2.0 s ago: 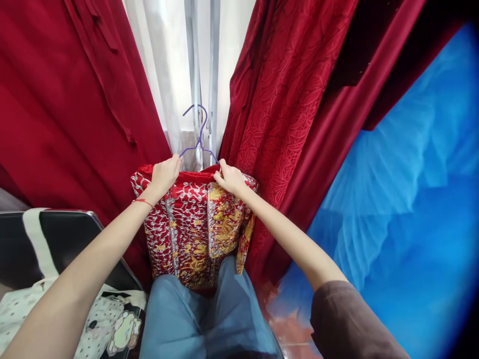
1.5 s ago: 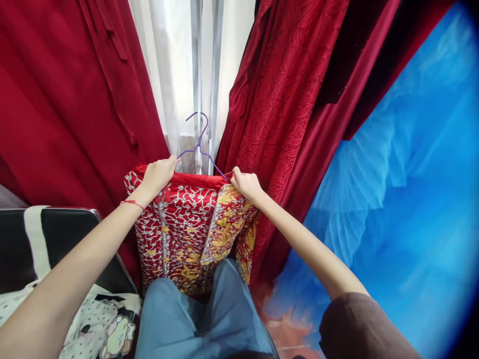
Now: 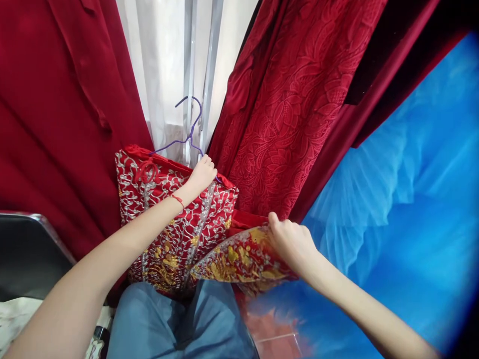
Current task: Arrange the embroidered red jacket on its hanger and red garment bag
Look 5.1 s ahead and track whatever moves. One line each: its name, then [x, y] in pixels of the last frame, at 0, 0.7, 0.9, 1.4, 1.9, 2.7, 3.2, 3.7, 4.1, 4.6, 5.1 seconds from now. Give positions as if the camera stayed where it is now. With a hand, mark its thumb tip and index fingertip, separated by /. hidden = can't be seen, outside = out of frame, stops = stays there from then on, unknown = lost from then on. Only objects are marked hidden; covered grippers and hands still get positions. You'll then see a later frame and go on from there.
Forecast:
red and gold embroidered jacket: [247, 257] [223, 307] [207, 307] [158, 356] [96, 352] [169, 260] [157, 264] [120, 246] hidden [115, 214] [124, 194]
red embroidered skirt: [174, 221] [165, 208] [165, 208] [169, 201] [190, 201] [230, 209] stops
left hand: [212, 171]/[211, 176] [216, 236]/[211, 208] [201, 226]/[195, 235] [189, 282]/[169, 292] [78, 231]/[87, 203] [126, 166]/[123, 162] [145, 161]/[140, 147] [69, 117]/[82, 110] [11, 150]/[56, 143] unknown
right hand: [273, 226]/[269, 225] [208, 217]/[215, 216] [202, 198]/[209, 206] [219, 193]/[218, 186] [206, 192]/[201, 204] [187, 218]/[183, 207] [175, 208]/[165, 221] [196, 150]/[203, 156] [177, 106]/[160, 121] unknown

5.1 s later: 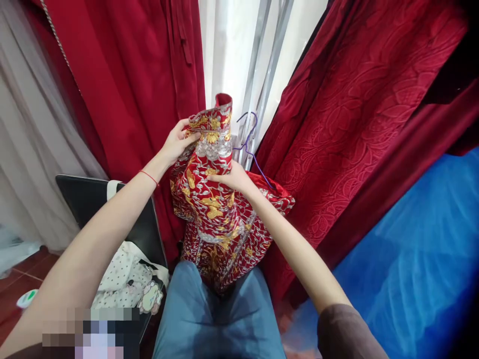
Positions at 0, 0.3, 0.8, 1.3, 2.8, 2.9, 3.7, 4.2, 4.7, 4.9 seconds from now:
red and gold embroidered jacket: [208, 179] [182, 188] [83, 212] [118, 214] [124, 207] stops
red embroidered skirt: [243, 239] [243, 239] [243, 239] [243, 239] [234, 217] [234, 217] [234, 216] [232, 219] [236, 220] [236, 220]
left hand: [203, 133]/[199, 121] [175, 138]/[172, 133] [23, 148]/[67, 163] [152, 177]/[149, 180] [217, 177]/[211, 181] [218, 178]/[210, 181] [216, 177]/[209, 179] [217, 182]/[210, 180] [214, 172]/[211, 181] [210, 179]/[210, 181]
right hand: [207, 180]/[211, 161] [189, 173]/[188, 168] [127, 202]/[104, 203] [148, 205]/[150, 178] [219, 189]/[222, 189] [221, 189]/[222, 189] [265, 202]/[263, 200] [257, 211]/[255, 213] [224, 182]/[226, 169] [223, 183]/[218, 172]

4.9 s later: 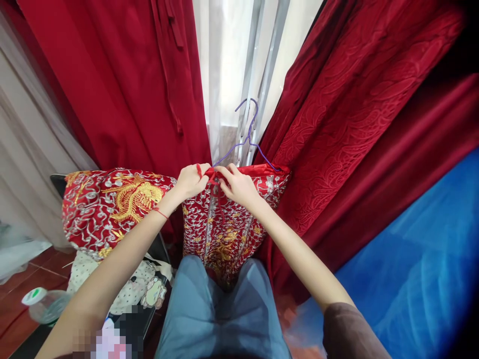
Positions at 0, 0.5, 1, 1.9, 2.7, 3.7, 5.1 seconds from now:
right hand: [221, 178]/[216, 166] [217, 179]/[215, 175] [220, 198]/[217, 203] [217, 213]/[219, 214] [222, 188]/[224, 188] [210, 179]/[211, 185] [211, 179]/[212, 185]

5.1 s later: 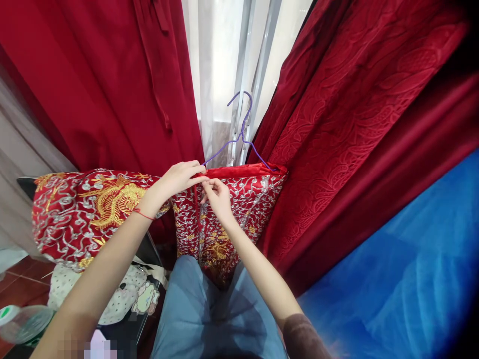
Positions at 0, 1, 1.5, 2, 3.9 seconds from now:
left hand: [208, 177]/[203, 177] [209, 175]/[205, 176] [195, 182]/[194, 171] [188, 171]/[178, 157] unknown
right hand: [203, 179]/[204, 186] [200, 216]/[200, 222] [201, 221]/[204, 228] [239, 178]/[239, 166] [262, 211]/[263, 209]

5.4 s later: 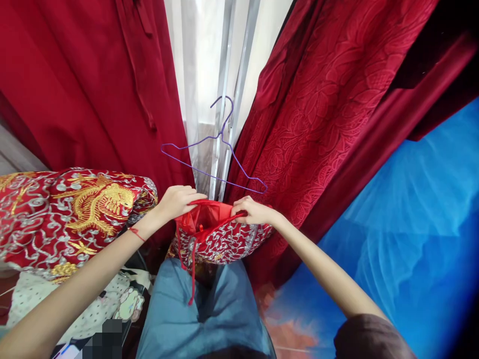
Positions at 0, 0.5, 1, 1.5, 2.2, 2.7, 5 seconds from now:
red embroidered skirt: [219, 234] [214, 230] [205, 223] [197, 207] [192, 185] [197, 200] [71, 215]
left hand: [200, 202]/[204, 197] [204, 196]/[203, 207] [190, 183]/[193, 183] [177, 154]/[183, 150] [177, 123]/[175, 119] [197, 155]/[182, 158] [39, 168]/[27, 179]
right hand: [234, 220]/[233, 221] [227, 191]/[222, 191] [217, 201]/[224, 193] [208, 152]/[206, 162] [197, 170]/[201, 174] [198, 180]/[201, 183] [72, 231]/[32, 222]

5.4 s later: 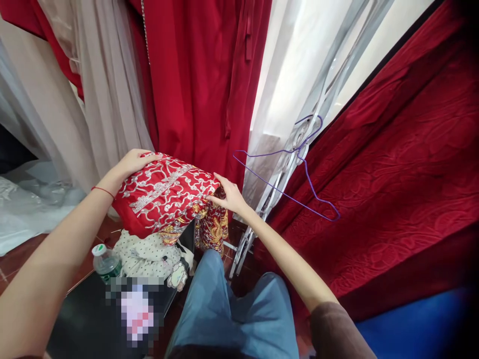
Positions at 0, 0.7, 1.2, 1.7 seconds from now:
red embroidered skirt: [171, 195] [159, 202] [170, 202] [165, 200]
left hand: [164, 154]/[158, 163] [132, 184]/[129, 185] [177, 156]/[170, 158] [158, 147]/[155, 142]
right hand: [210, 196]/[212, 174] [198, 189]/[186, 171] [198, 188]/[188, 173] [194, 176]/[177, 161]

